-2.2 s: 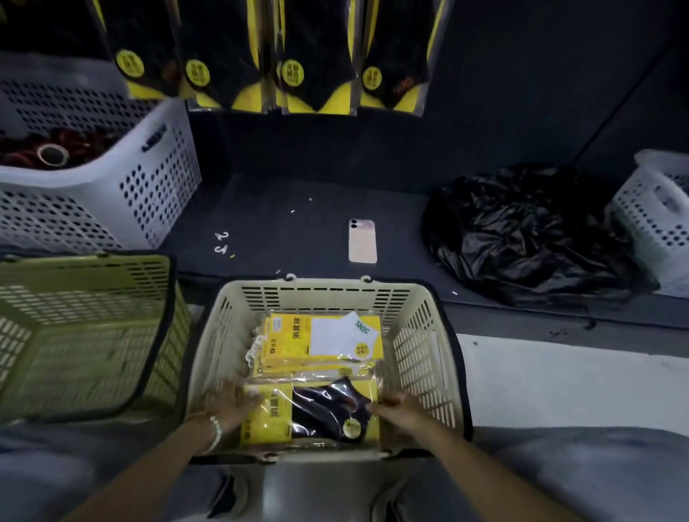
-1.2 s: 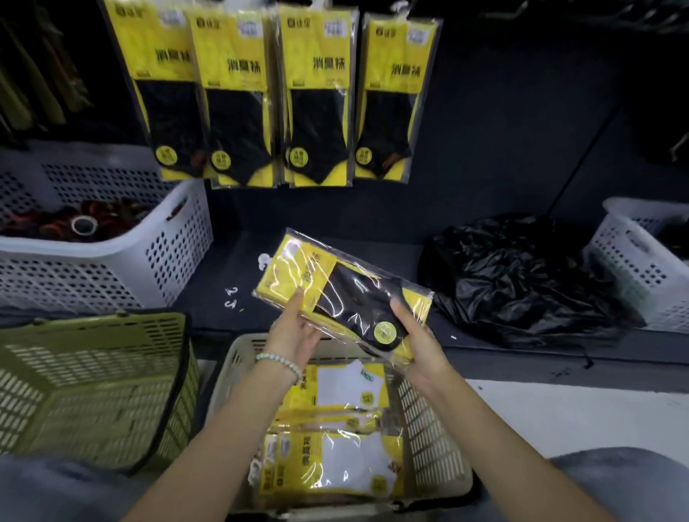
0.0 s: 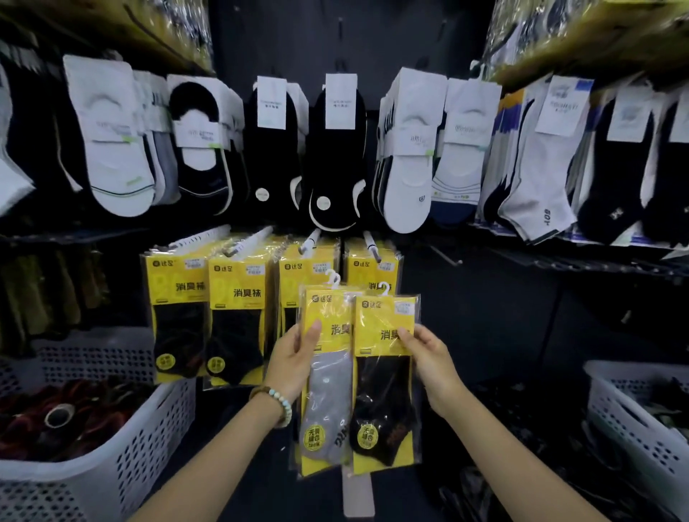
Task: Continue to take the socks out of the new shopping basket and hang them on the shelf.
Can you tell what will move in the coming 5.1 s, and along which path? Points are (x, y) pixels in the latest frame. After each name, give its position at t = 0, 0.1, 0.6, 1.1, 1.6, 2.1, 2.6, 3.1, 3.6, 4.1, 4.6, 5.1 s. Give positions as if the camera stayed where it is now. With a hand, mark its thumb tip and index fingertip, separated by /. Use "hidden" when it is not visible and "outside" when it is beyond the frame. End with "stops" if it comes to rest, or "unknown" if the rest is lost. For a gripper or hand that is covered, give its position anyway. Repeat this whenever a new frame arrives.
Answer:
yellow pack of black socks with red logo: (384, 382) (392, 366) (373, 327) (381, 315) hidden hidden hidden hidden hidden hidden hidden hidden
yellow pack of gray socks: (326, 382) (321, 364) (307, 346) (329, 356) (380, 366) (378, 325) (383, 326) (383, 326) hidden hidden hidden hidden
yellow pack of black socks with red logo: hidden hidden hidden hidden (324, 348) (307, 321) (332, 356) (394, 351) (375, 331) (372, 317) stops
left hand: (318, 321)/(317, 344) (306, 309)/(306, 332) (290, 290)/(297, 303) (314, 297)/(319, 308) (312, 285)/(313, 299) (298, 264)/(301, 274) (328, 294)/(334, 297) (370, 302)/(365, 290) (354, 295)/(344, 279) (347, 328)/(338, 310) outside outside
right hand: (399, 329)/(390, 327) (409, 319)/(401, 315) (385, 287)/(381, 286) (370, 297)/(367, 298) (409, 314)/(402, 316) (389, 285)/(387, 282) (387, 291)/(379, 300) (419, 292)/(413, 289) (393, 280)/(389, 279) (403, 317)/(407, 313) outside outside

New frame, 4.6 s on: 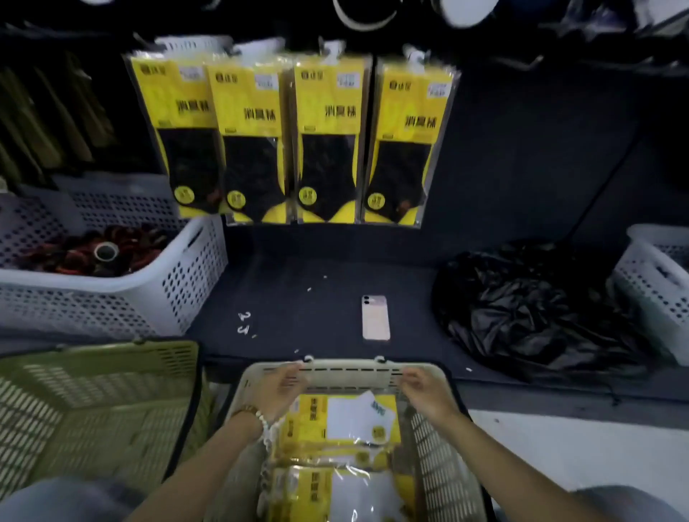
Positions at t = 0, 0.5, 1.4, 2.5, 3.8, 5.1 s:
yellow pack of white socks with green logo: (339, 420) (337, 419) (333, 356) (434, 229) (423, 239) (522, 193)
left hand: (306, 381)/(301, 370) (281, 435)/(272, 438) (276, 360)/(255, 370) (416, 183)/(393, 169) (426, 156)/(409, 149) (399, 84)/(384, 121)
right hand: (396, 384)/(399, 378) (384, 419)/(392, 416) (372, 368)/(368, 362) (458, 173)/(462, 165) (460, 116)/(454, 110) (571, 120)/(566, 116)

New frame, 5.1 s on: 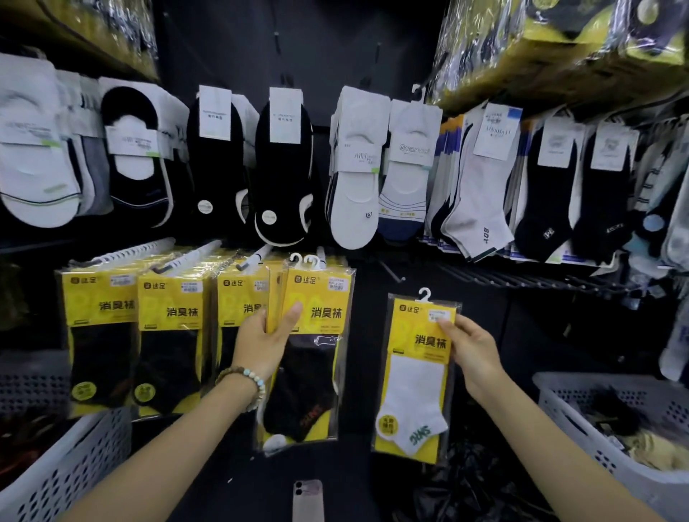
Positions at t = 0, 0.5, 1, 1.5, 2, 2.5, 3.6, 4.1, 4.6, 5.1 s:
yellow pack of white socks with green logo: (416, 379) (393, 346) (388, 335) (388, 335) (388, 335) hidden hidden hidden hidden hidden
yellow pack of black socks with red lettering: (307, 361) (316, 344) (334, 373) (368, 401) (417, 364) (387, 344) (402, 298) stops
yellow pack of white socks with green logo: hidden hidden hidden hidden (305, 371) (313, 366) (368, 405) (356, 415) (368, 409) (400, 349)
yellow pack of white socks with green logo: hidden hidden hidden hidden hidden hidden (325, 370) (319, 369) (331, 362) (315, 357)
left hand: (299, 302)/(288, 328) (304, 291)/(300, 311) (325, 313)/(326, 328) (339, 320)/(333, 341) (296, 305)/(279, 332) (299, 301)/(288, 327) (355, 326)/(345, 324) (355, 325)/(344, 321) (347, 311)/(340, 333) (309, 295)/(294, 326)
right hand: (438, 319)/(434, 315) (406, 294)/(406, 291) (394, 309)/(390, 310) (391, 327)/(389, 315) (433, 305)/(430, 297) (403, 299)/(406, 301) (397, 326)/(399, 321) (389, 300)/(392, 298) (402, 331)/(398, 325) (406, 289)/(403, 287)

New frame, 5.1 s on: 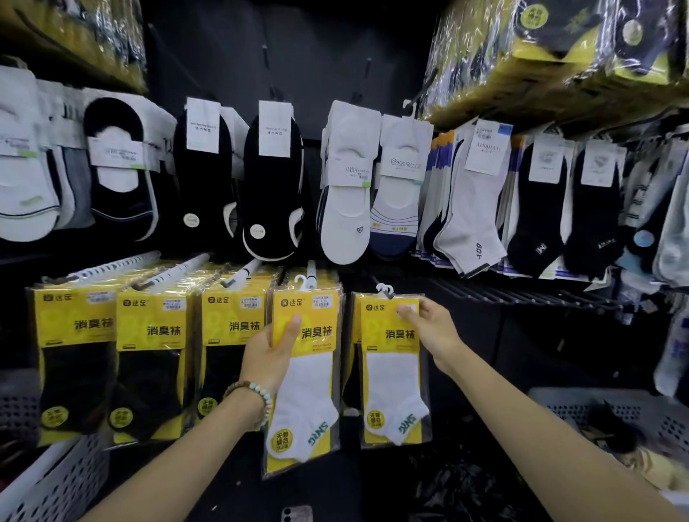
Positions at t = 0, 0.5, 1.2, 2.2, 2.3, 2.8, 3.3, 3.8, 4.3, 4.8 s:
yellow pack of white socks with green logo: (393, 369) (382, 356) (366, 326) hidden hidden hidden hidden hidden hidden hidden
yellow pack of white socks with green logo: (304, 379) (313, 387) (403, 399) (390, 347) stops
yellow pack of white socks with red logo: hidden hidden hidden hidden hidden outside outside outside outside (324, 505)
left hand: (297, 313)/(281, 346) (313, 321)/(306, 352) (391, 339)/(378, 321) (351, 382)/(334, 351) (329, 428)/(318, 394) outside outside outside outside/(236, 519) (324, 414)/(307, 394)
right hand: (399, 306)/(395, 303) (407, 330)/(415, 332) (430, 327)/(423, 324) (402, 362)/(411, 347) (385, 407)/(390, 387) outside outside outside outside (349, 404)/(350, 396)

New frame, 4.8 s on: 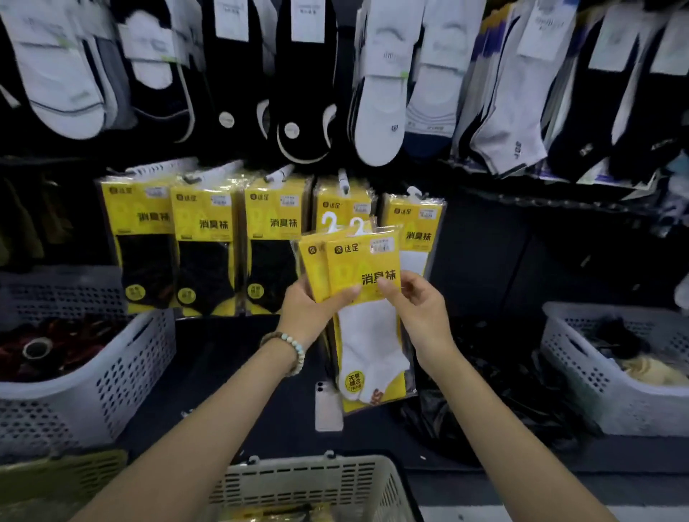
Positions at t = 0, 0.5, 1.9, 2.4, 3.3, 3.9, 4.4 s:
yellow pack of white socks with red logo: (368, 317) (438, 280) (441, 207) (441, 207) hidden hidden hidden
yellow pack of black socks with red lettering: hidden (375, 259) (392, 274) (442, 267) (405, 228) (417, 186) (417, 186)
yellow pack of plain black socks: hidden hidden hidden (346, 267) (347, 262) (408, 298) (418, 273)
left hand: (359, 287)/(344, 272) (347, 229)/(355, 238) (375, 231)/(374, 236) (335, 213)/(328, 242) (332, 208)/(337, 228) (401, 241)/(406, 244) (395, 230)/(387, 221)
right hand: (380, 280)/(381, 276) (453, 256)/(444, 256) (403, 239)/(402, 242) (462, 235)/(457, 231) (425, 226)/(433, 232) (438, 245)/(431, 244) (437, 223)/(435, 221)

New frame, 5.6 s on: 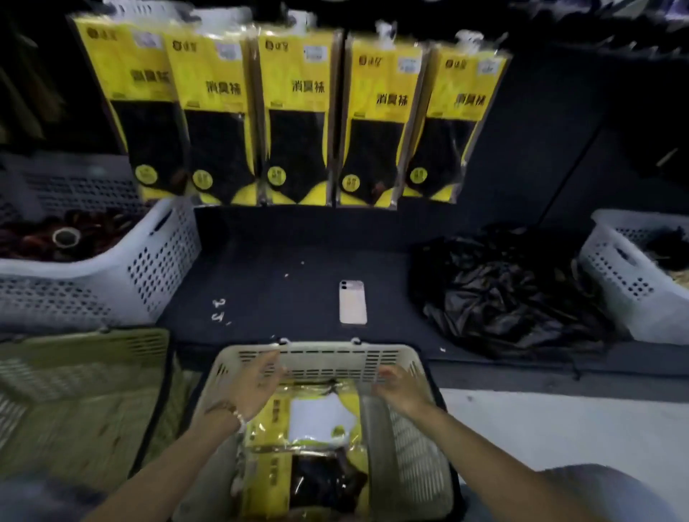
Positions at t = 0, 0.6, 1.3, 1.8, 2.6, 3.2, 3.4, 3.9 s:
yellow pack of black socks with green lettering: (307, 482) (305, 479) (315, 431) (357, 240) (464, 163) (480, 150) (458, 150) (474, 120)
yellow pack of white socks with green logo: hidden hidden hidden hidden (388, 195) (376, 155) (376, 157) (389, 176)
left hand: (283, 371)/(279, 354) (265, 465)/(251, 460) (281, 432)/(259, 434) (326, 239)/(334, 238) (440, 111)/(432, 106) (378, 59)/(383, 78) (376, 58)/(372, 92) (401, 78)/(400, 100)
right hand: (372, 390)/(378, 379) (346, 473)/(363, 465) (344, 406)/(341, 407) (414, 257)/(393, 250) (487, 103)/(484, 103) (503, 98)/(496, 94) (482, 102)/(476, 107) (487, 80)/(478, 85)

